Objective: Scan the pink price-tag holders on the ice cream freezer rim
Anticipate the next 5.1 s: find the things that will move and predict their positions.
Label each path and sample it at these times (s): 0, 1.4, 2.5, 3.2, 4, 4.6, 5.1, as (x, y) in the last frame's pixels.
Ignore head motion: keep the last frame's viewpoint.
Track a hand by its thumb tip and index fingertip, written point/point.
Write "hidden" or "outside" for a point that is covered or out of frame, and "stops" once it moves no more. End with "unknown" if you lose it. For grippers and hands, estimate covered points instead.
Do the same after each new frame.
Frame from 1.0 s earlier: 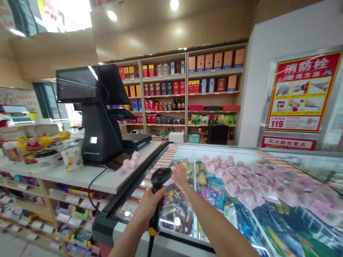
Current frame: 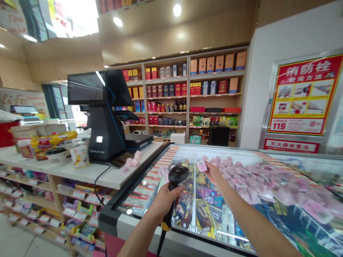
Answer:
black handheld barcode scanner: (176, 186) (157, 185) (171, 191) (166, 183) (168, 186) (174, 189) (169, 185)
small pink plastic cup: (202, 166) (175, 170) hidden hidden hidden hidden hidden
left hand: (185, 186)/(180, 192) (164, 185)/(160, 193) (180, 191)/(175, 198) (175, 185)/(170, 190) (177, 186)/(172, 193) (183, 191)/(178, 197) (179, 185)/(173, 192)
right hand: (205, 164)/(205, 162) (178, 167)/(177, 163) (204, 161)/(203, 163) (196, 164)/(195, 164) (211, 172)/(210, 171) (205, 164)/(204, 162) (199, 164)/(198, 162)

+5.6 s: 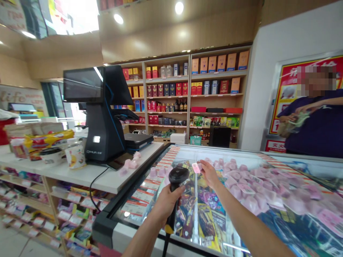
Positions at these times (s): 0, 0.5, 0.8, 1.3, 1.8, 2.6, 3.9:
black handheld barcode scanner: (176, 186) (177, 184) (171, 185) (164, 185) (169, 194) (174, 197) (174, 189)
small pink plastic cup: hidden hidden hidden hidden (207, 162) (201, 169) hidden
left hand: (186, 186)/(181, 195) (185, 185)/(180, 191) (180, 184)/(175, 193) (172, 185)/(168, 193) (178, 196)/(174, 202) (185, 199)/(179, 206) (183, 190)/(179, 198)
right hand: (201, 165)/(200, 162) (201, 164)/(201, 161) (199, 167)/(197, 162) (197, 164)/(193, 160) (211, 167)/(207, 166) (204, 166)/(202, 168) (202, 161)/(201, 159)

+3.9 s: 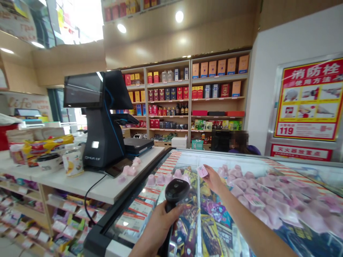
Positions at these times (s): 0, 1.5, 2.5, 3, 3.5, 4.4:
black handheld barcode scanner: (174, 201) (180, 199) (187, 211) (170, 206) (180, 205) (186, 209)
small pink plastic cup: hidden (223, 172) (208, 176) (200, 185) hidden hidden
left hand: (184, 203)/(180, 212) (191, 200)/(185, 207) (199, 214)/(192, 221) (182, 206)/(176, 214) (190, 206)/(185, 214) (199, 215)/(191, 221)
right hand: (204, 168)/(203, 166) (224, 177)/(223, 174) (213, 174)/(212, 177) (201, 183)/(200, 181) (203, 176)/(204, 169) (214, 179)/(207, 175)

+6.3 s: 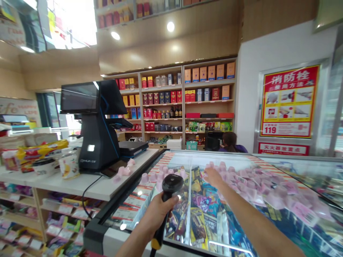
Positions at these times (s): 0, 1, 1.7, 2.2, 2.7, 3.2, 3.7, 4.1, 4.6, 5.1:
black handheld barcode scanner: (170, 193) (163, 192) (163, 192) (169, 194) (161, 192) (161, 193) (179, 197) (173, 199) (179, 191) (172, 194)
small pink plastic cup: (207, 171) (191, 177) hidden hidden hidden hidden hidden hidden hidden hidden
small pink plastic cup: hidden hidden (208, 170) (190, 174) (188, 180) (182, 176) hidden hidden hidden hidden
left hand: (179, 196)/(174, 202) (172, 195)/(168, 201) (171, 194)/(168, 200) (178, 196)/(174, 202) (170, 193)/(165, 201) (168, 193)/(165, 199) (189, 201)/(184, 205) (185, 201)/(179, 207) (187, 193)/(182, 198) (181, 196)/(176, 202)
right hand: (207, 178)/(204, 175) (193, 177)/(191, 171) (207, 177)/(206, 169) (195, 179)/(192, 164) (193, 183)/(188, 179) (185, 177)/(181, 171) (221, 191)/(215, 183) (208, 174)/(204, 171) (204, 166)/(198, 169) (203, 169)/(201, 166)

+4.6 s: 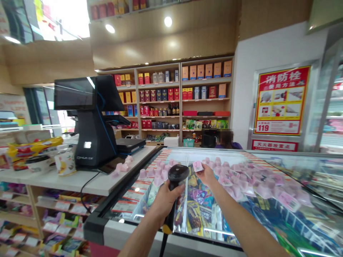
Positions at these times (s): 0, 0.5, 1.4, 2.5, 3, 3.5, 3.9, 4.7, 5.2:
black handheld barcode scanner: (176, 183) (170, 187) (176, 189) (172, 193) (161, 190) (158, 188) (173, 190) (170, 191) (164, 193)
small pink plastic cup: hidden hidden (208, 174) (191, 174) (193, 174) (181, 174) hidden hidden hidden
small pink plastic cup: hidden hidden hidden hidden hidden hidden hidden (206, 167) (191, 168)
left hand: (184, 185)/(180, 189) (178, 188)/(173, 193) (185, 191)/(180, 197) (181, 194)/(176, 200) (169, 191)/(166, 198) (166, 190)/(162, 197) (182, 192)/(176, 198) (180, 193)/(174, 199) (173, 195)/(168, 201)
right hand: (200, 161)/(195, 164) (199, 164)/(197, 162) (207, 175)/(207, 170) (193, 180)/(191, 168) (195, 177)/(194, 170) (183, 177)/(181, 173) (201, 173)/(200, 168) (207, 165)/(206, 167) (194, 163)/(192, 164)

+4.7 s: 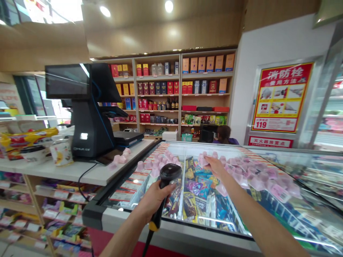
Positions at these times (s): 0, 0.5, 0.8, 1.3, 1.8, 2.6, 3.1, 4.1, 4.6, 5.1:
black handheld barcode scanner: (167, 181) (160, 184) (160, 184) (140, 184) (160, 187) (168, 191) (166, 186) (156, 178) (158, 176) (171, 177)
small pink plastic cup: (203, 160) (188, 161) (184, 159) (170, 174) hidden hidden hidden hidden hidden hidden
small pink plastic cup: hidden hidden hidden hidden hidden (198, 168) (188, 169) (180, 164) (179, 161) hidden
left hand: (177, 184)/(171, 189) (170, 185)/(165, 191) (167, 186)/(163, 191) (148, 184)/(143, 193) (169, 189)/(165, 195) (177, 193)/(173, 198) (173, 188)/(169, 194) (164, 178)/(159, 186) (165, 176)/(162, 182) (180, 178)/(175, 184)
right hand: (205, 158)/(203, 160) (191, 156)/(190, 157) (187, 154)/(185, 154) (169, 173)/(168, 170) (187, 169)/(185, 166) (200, 161)/(197, 162) (192, 163)/(188, 163) (180, 163)/(179, 161) (197, 159)/(196, 156) (204, 156)/(204, 154)

